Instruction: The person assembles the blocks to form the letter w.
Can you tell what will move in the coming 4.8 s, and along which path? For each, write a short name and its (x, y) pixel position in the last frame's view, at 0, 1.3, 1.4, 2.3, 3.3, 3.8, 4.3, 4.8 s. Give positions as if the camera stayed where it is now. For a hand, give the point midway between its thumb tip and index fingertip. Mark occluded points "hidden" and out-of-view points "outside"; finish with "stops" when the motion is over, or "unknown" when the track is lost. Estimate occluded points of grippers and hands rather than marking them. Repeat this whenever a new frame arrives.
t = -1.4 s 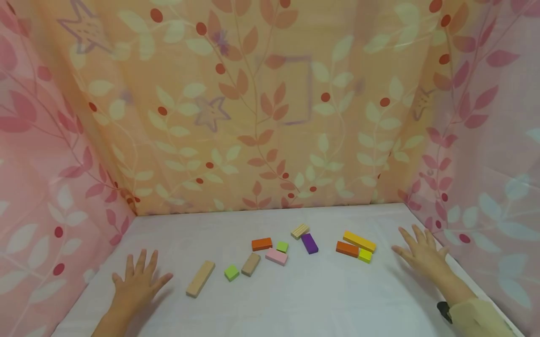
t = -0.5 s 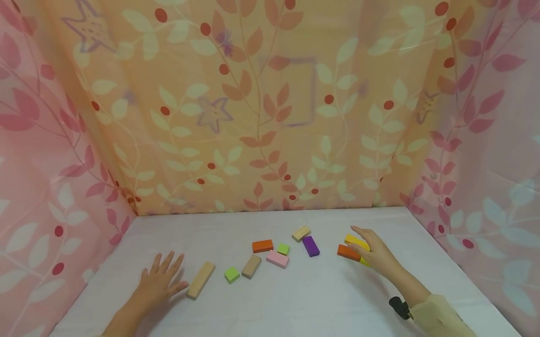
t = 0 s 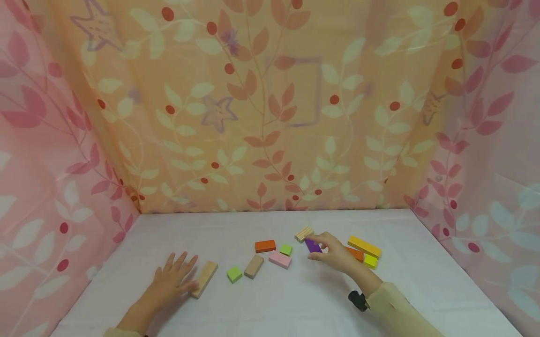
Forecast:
long plain wooden block: (205, 279) (205, 279) (205, 279) (205, 279) (205, 278) (209, 282) (234, 297) (252, 299)
left hand: (195, 273) (202, 280) (202, 280) (202, 280) (204, 284) (206, 288) (232, 304) (255, 305)
right hand: (306, 247) (254, 266) (254, 267) (250, 260) stops

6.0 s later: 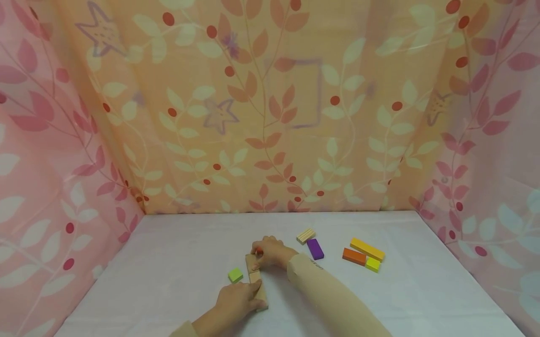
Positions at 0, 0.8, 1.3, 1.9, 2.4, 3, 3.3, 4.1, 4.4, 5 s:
green square block: (235, 275) (235, 275) (235, 275) (236, 275) (251, 256) (280, 286) (282, 303) (280, 314) (277, 313) (275, 313)
left hand: (262, 298) (260, 298) (256, 305) (256, 305) (250, 293) (253, 278) stops
right hand: (250, 264) (250, 264) (245, 265) (236, 277) (252, 258) (281, 292) (283, 305) (281, 311) (278, 310) (276, 308)

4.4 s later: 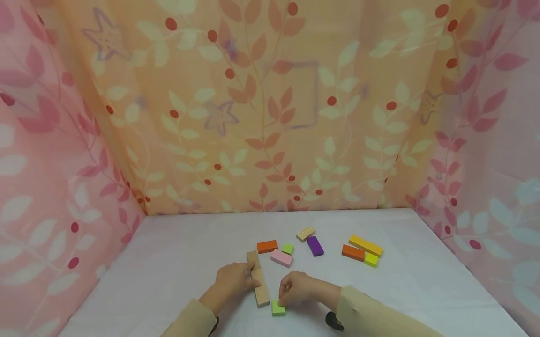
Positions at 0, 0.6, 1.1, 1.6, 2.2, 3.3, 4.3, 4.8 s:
pink block: (282, 257) (282, 257) (282, 257) (281, 259) (281, 261) (288, 276) (288, 280) (288, 284)
right hand: (279, 305) (278, 303) (285, 274) (288, 266) (289, 266) (291, 269) (288, 277) (288, 280)

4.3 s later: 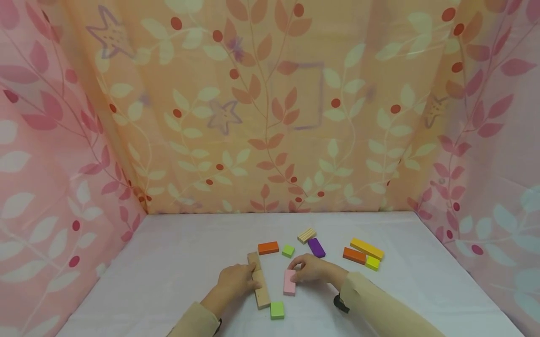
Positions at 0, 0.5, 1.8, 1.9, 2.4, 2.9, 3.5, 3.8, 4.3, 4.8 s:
orange block: (268, 247) (268, 247) (268, 247) (268, 247) (268, 247) (268, 247) (268, 248) (269, 245) (286, 258) (295, 267)
right hand: (289, 278) (289, 282) (288, 285) (288, 284) (285, 268) (279, 247) (274, 251) (276, 247) (293, 256) (298, 259)

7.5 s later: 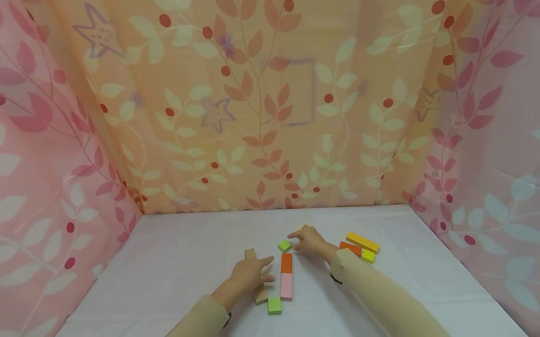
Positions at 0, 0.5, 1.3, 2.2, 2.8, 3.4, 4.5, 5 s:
green square block: (284, 245) (284, 245) (295, 246) stops
left hand: (273, 272) (284, 276) stops
right hand: (290, 245) (285, 248) (296, 251) (297, 254) (299, 249) (310, 228) (311, 245) (312, 250)

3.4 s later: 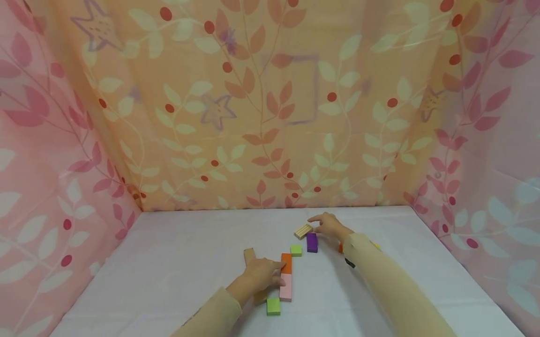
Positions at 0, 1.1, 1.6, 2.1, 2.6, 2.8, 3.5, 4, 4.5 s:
purple block: (312, 242) (311, 242) (313, 247) (311, 263) stops
right hand: (311, 228) (311, 246) (312, 251) (311, 265) (311, 264) (310, 265) (308, 264) (311, 254) (310, 231)

